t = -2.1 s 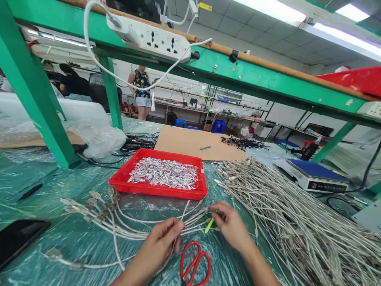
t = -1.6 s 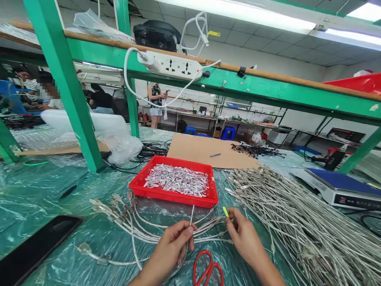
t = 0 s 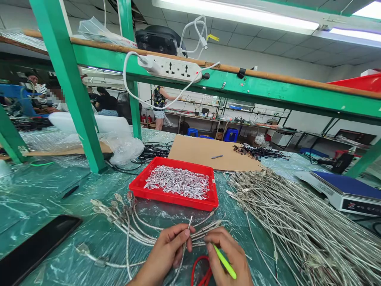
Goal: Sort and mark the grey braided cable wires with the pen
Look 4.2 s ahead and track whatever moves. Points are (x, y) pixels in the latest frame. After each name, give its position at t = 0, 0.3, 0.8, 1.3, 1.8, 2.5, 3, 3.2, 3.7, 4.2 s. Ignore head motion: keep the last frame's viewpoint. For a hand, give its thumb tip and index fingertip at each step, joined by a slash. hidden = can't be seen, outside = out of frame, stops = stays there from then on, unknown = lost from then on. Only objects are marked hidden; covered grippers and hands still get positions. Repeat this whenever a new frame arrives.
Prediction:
lime green pen-like tool: (223, 260) (220, 265) (228, 255) (224, 255) (219, 269) (219, 271) (215, 275) (223, 272) (218, 269) (220, 273)
grey braided cable: (188, 232) (191, 233) (187, 230) (191, 232) (192, 234) (192, 233) (193, 238) (191, 232) (194, 235) (190, 232)
left hand: (193, 227)/(197, 235) (197, 231)/(199, 242) (191, 227)/(196, 234) (196, 233)/(200, 241) (197, 233)/(201, 240) (198, 234)/(200, 240) (201, 237)/(202, 249) (196, 232)/(199, 240) (200, 237)/(200, 253) (197, 232)/(200, 237)
right hand: (211, 245)/(204, 245) (208, 249)/(199, 248) (216, 241)/(210, 237) (214, 242)/(206, 238) (208, 255)/(197, 252) (207, 257)/(197, 256) (203, 263)/(195, 255) (207, 258)/(198, 256) stops

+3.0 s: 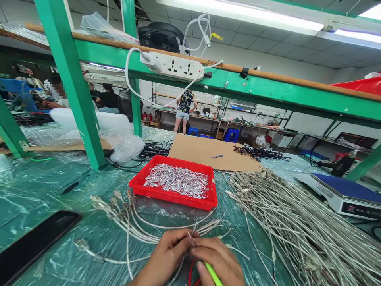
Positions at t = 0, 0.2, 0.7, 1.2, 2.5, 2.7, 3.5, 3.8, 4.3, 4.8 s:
lime green pen-like tool: (213, 273) (220, 270) (216, 268) (218, 271) (216, 270) (217, 274) (215, 269) stops
grey braided cable: (191, 237) (189, 230) (193, 234) (189, 231) (192, 233) (191, 231) stops
left hand: (199, 236)/(201, 248) (195, 231)/(198, 239) (198, 236)/(198, 251) (195, 230)/(198, 236) (197, 234)/(195, 255) (196, 230)/(194, 251) (193, 227)/(193, 244) (194, 229)/(194, 244) (193, 229)/(193, 246) (194, 229)/(195, 247)
right hand: (201, 261)/(193, 253) (205, 256)/(196, 254) (203, 254)/(194, 254) (205, 255)/(195, 255) (203, 257)/(192, 252) (205, 259)/(196, 253) (202, 256)/(192, 249) (203, 253)/(194, 249) stops

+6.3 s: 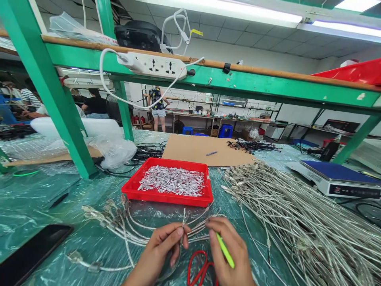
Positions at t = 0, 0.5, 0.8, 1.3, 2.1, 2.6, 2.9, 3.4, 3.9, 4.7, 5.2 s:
lime green pen-like tool: (224, 249) (216, 257) (217, 265) (215, 266) (216, 267) (217, 267) (214, 269) (213, 269) (214, 262) (211, 267) (214, 270)
grey braided cable: (183, 226) (186, 228) (183, 227) (185, 227) (186, 228) (187, 229) (185, 228) (186, 228) (187, 230) (189, 231) (190, 233)
left hand: (185, 226)/(191, 233) (188, 231)/(194, 241) (187, 231)/(192, 229) (189, 230)/(195, 228) (190, 232)/(196, 233) (190, 232)/(195, 240) (189, 231)/(188, 249) (190, 231)/(194, 239) (191, 232)/(191, 249) (192, 233)/(188, 256) (188, 235)/(189, 229)
right hand: (214, 233)/(206, 227) (206, 241)/(196, 236) (204, 247)/(194, 244) (202, 250)/(191, 248) (202, 252)/(191, 253) (202, 252)/(191, 251) (199, 255)/(188, 253) (198, 255)/(189, 252) (201, 247)/(191, 242) (200, 251)/(190, 244) (199, 253)/(189, 248)

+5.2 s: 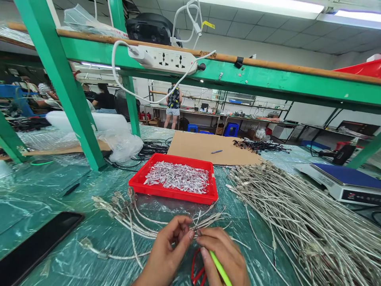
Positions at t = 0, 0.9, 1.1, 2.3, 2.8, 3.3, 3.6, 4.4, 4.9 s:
lime green pen-like tool: (220, 268) (222, 276) (222, 274) (222, 272) (227, 256) (210, 254) (205, 261) (208, 258) (213, 251)
grey braided cable: (195, 229) (193, 232) (193, 232) (195, 232) (194, 233) (194, 235) (189, 241) (188, 241) (196, 232)
left hand: (194, 231)/(194, 225) (194, 227)/(190, 230) (194, 228)/(191, 233) (194, 231)/(192, 239) (194, 228)/(189, 236) (192, 225)/(188, 235) (185, 216)/(181, 225) (187, 218)/(183, 233) (195, 227)/(195, 239)
right hand: (205, 249)/(195, 243) (208, 255)/(199, 254) (207, 254)/(198, 251) (211, 249)/(201, 247) (216, 238)/(208, 229) (194, 247)/(192, 250) (187, 259)/(190, 266) (190, 253)/(191, 262) (194, 241)/(195, 249)

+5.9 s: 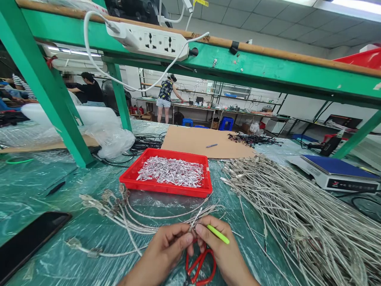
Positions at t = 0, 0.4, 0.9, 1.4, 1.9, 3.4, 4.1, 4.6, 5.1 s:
lime green pen-like tool: (217, 234) (215, 232) (224, 234) (234, 227) (223, 259) (213, 259) (213, 260) (213, 260) (209, 261)
grey braided cable: (192, 227) (193, 228) (192, 228) (187, 221) (183, 217) (184, 221) (184, 221) (185, 222) (190, 226)
left hand: (196, 235)/(198, 248) (196, 236)/(197, 254) (196, 235)/(199, 249) (191, 224)/(194, 235) (188, 219)/(191, 223) (189, 223)/(192, 231) (189, 222)/(189, 239) (190, 222)/(187, 242) (184, 235)/(183, 231)
right hand: (195, 226)/(196, 236) (198, 226)/(196, 230) (202, 219)/(198, 229) (218, 208)/(212, 213) (204, 235)/(191, 231) (197, 240)/(187, 238) (196, 244)/(186, 242) (197, 243)/(189, 235) (198, 245)/(190, 236)

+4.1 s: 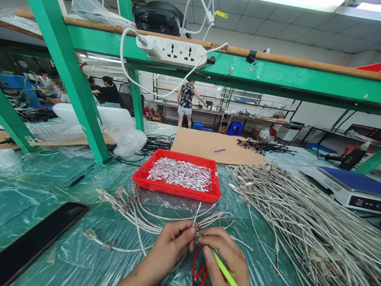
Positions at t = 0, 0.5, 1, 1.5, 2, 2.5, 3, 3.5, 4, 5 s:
lime green pen-like tool: (223, 268) (223, 267) (220, 268) (222, 276) (228, 271) (212, 256) (213, 260) (210, 263) (212, 263) (228, 247)
grey braided cable: (194, 224) (195, 224) (200, 229) (199, 229) (195, 228) (196, 233) (195, 234) (193, 236) (194, 237) (204, 236)
left hand: (200, 225)/(198, 243) (200, 225)/(196, 246) (194, 237)/(193, 234) (196, 235)/(198, 237) (194, 232)/(194, 238) (197, 228)/(195, 233) (176, 203)/(170, 218) (197, 223)/(192, 229) (178, 204)/(178, 216) (209, 246)/(201, 248)
right hand: (206, 249)/(197, 245) (207, 248)/(199, 238) (208, 250)/(201, 240) (207, 254)/(200, 247) (213, 249)/(207, 240) (193, 251)/(192, 250) (193, 246)/(197, 257) (193, 251)/(196, 261) (194, 249)/(196, 259) (206, 233)/(204, 242)

